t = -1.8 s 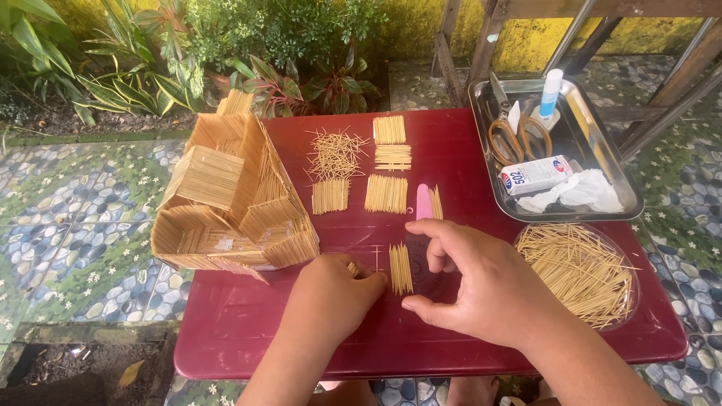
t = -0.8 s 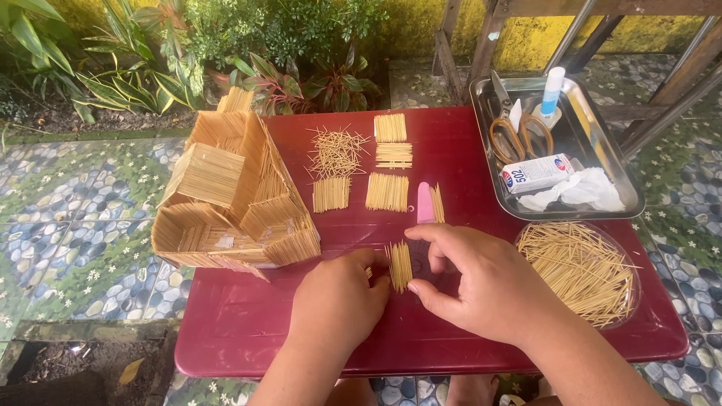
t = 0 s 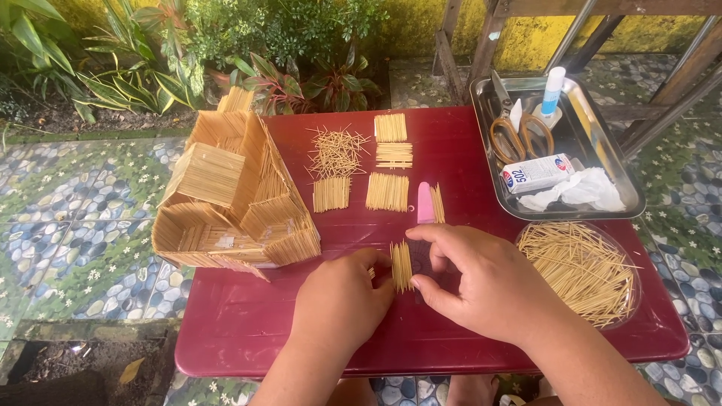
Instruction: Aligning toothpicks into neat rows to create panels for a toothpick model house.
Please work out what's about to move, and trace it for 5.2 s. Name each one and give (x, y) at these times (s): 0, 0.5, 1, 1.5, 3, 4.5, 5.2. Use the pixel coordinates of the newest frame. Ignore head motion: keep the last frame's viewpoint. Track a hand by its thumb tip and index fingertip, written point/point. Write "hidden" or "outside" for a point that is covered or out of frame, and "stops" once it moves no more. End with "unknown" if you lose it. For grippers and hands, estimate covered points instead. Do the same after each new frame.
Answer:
small bundle of toothpicks: (371, 273) (370, 273) (384, 275) (402, 290) (410, 304) (371, 270) (373, 271)
left hand: (394, 279)/(391, 272) (389, 281)/(391, 270) (418, 296)/(432, 280) (419, 308)/(422, 309) (410, 322)/(403, 326) (420, 275)/(408, 281) (422, 276)/(414, 287)
right hand: (421, 282)/(410, 238) (422, 280)/(411, 236) (425, 267)/(423, 260) (421, 283)/(418, 281) (435, 298)/(440, 302) (427, 290)/(418, 236) (415, 302)/(408, 236)

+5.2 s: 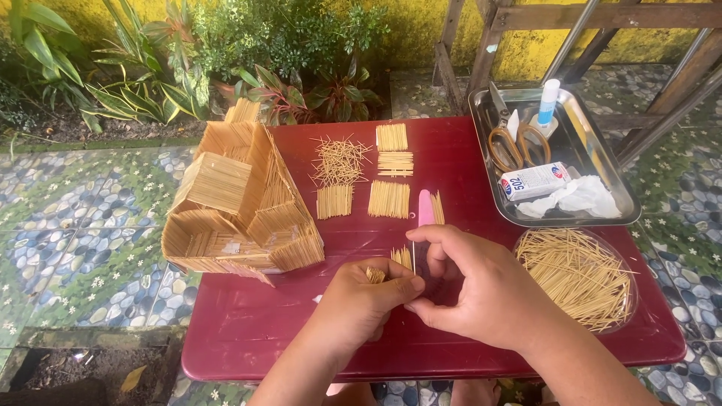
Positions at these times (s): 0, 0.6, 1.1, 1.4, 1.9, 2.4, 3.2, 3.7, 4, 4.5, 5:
small bundle of toothpicks: (375, 275) (378, 277) (378, 276) (377, 276) (376, 275) (377, 276) (356, 269) (372, 276) (374, 278) (388, 282) (402, 290)
single toothpick: (414, 266) (415, 269) (414, 270) (414, 270) (415, 272) (414, 271) (377, 264) (393, 274) hidden hidden hidden
left hand: (422, 280)/(415, 291) (421, 283)/(415, 291) (423, 286)/(413, 292) (420, 282)/(415, 290) (417, 280)/(416, 289) (419, 284)/(416, 292) (377, 276)/(367, 294) (393, 282)/(389, 277) (393, 284)/(391, 273) (409, 291)/(415, 286) (408, 305)/(412, 306)
right hand: (416, 306)/(409, 242) (415, 309)/(407, 243) (416, 308)/(408, 244) (417, 308)/(409, 245) (417, 309)/(409, 245) (417, 309)/(409, 245) (413, 307)/(409, 242) (419, 295)/(409, 250) (420, 292)/(408, 253) (419, 283)/(408, 271) (418, 293)/(421, 297)

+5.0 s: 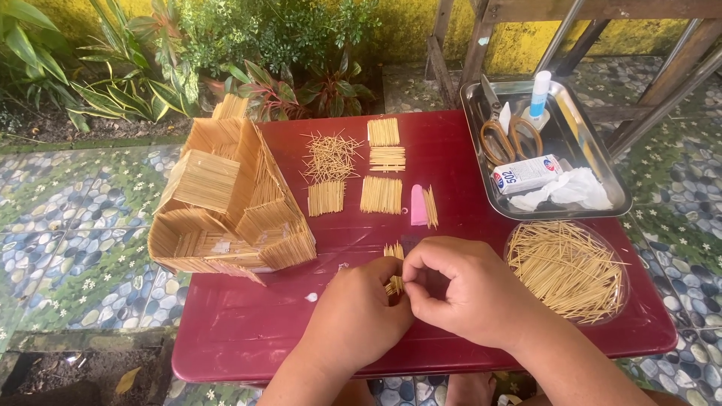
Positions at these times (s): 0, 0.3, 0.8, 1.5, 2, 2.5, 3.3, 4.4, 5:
small bundle of toothpicks: (394, 285) (394, 286) (396, 291) (399, 301) (394, 287) (372, 277) (357, 264) (362, 268) (363, 268)
single toothpick: hidden hidden hidden hidden (401, 287) (420, 264) (401, 265) stops
left hand: (400, 300)/(404, 302) (399, 302)/(399, 303) (396, 303)/(396, 304) (393, 308)/(394, 309) (399, 297)/(397, 295) (400, 285)/(406, 290) (405, 264)/(394, 270) (410, 268)/(401, 278) (410, 271)/(403, 280)
right hand: (410, 288)/(413, 292) (409, 289)/(411, 293) (411, 293)/(412, 299) (418, 298)/(422, 301) (414, 286)/(410, 279) (440, 247)/(447, 264) (400, 310)/(397, 236) (403, 307)/(397, 236) (406, 304)/(398, 239)

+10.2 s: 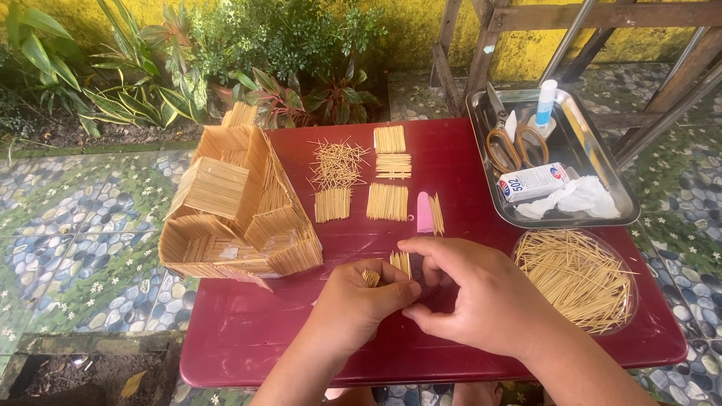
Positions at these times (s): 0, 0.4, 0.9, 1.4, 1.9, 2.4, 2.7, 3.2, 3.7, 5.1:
small bundle of toothpicks: (370, 277) (370, 277) (371, 277) (369, 276) (357, 274) (368, 279) (368, 279) (371, 279) (393, 291) (401, 300)
single toothpick: (410, 274) (410, 275) (411, 275) (410, 274) (380, 267) (391, 276) hidden hidden hidden hidden
left hand: (418, 287)/(410, 292) (419, 289)/(408, 294) (417, 288)/(409, 295) (416, 287)/(411, 293) (380, 282)/(369, 299) (385, 286)/(386, 280) (386, 287)/(388, 278) (386, 286)/(391, 282) (414, 301)/(420, 303) (405, 321)/(404, 325)
right hand: (415, 311)/(401, 251) (416, 310)/(402, 251) (415, 311)/(401, 250) (415, 311)/(401, 249) (413, 308)/(403, 242) (415, 300)/(403, 245) (417, 298)/(402, 246) (417, 295)/(403, 246) (416, 288)/(416, 290) (425, 304)/(428, 308)

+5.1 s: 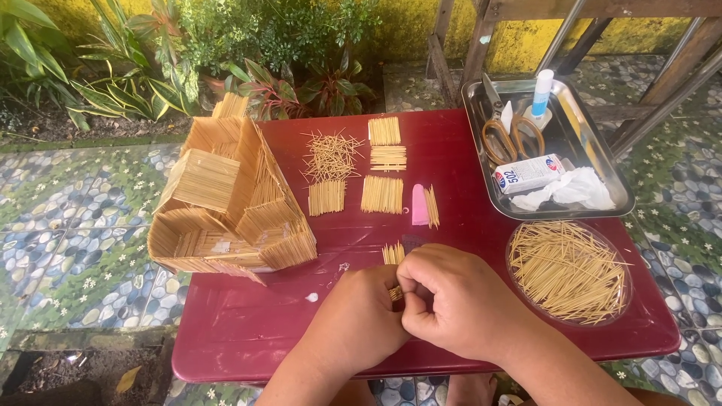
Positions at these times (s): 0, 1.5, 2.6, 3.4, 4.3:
small bundle of toothpicks: (396, 293) (370, 272) (366, 268) (368, 271) (376, 275)
left hand: (400, 314)/(399, 318) (406, 289)/(410, 286) (406, 272)/(393, 283) (408, 279)/(394, 292) (414, 276)/(417, 284)
right hand: (420, 297)/(423, 301) (414, 290)/(406, 281) (382, 317)/(364, 252) (377, 319)/(363, 256) (400, 299)/(389, 254)

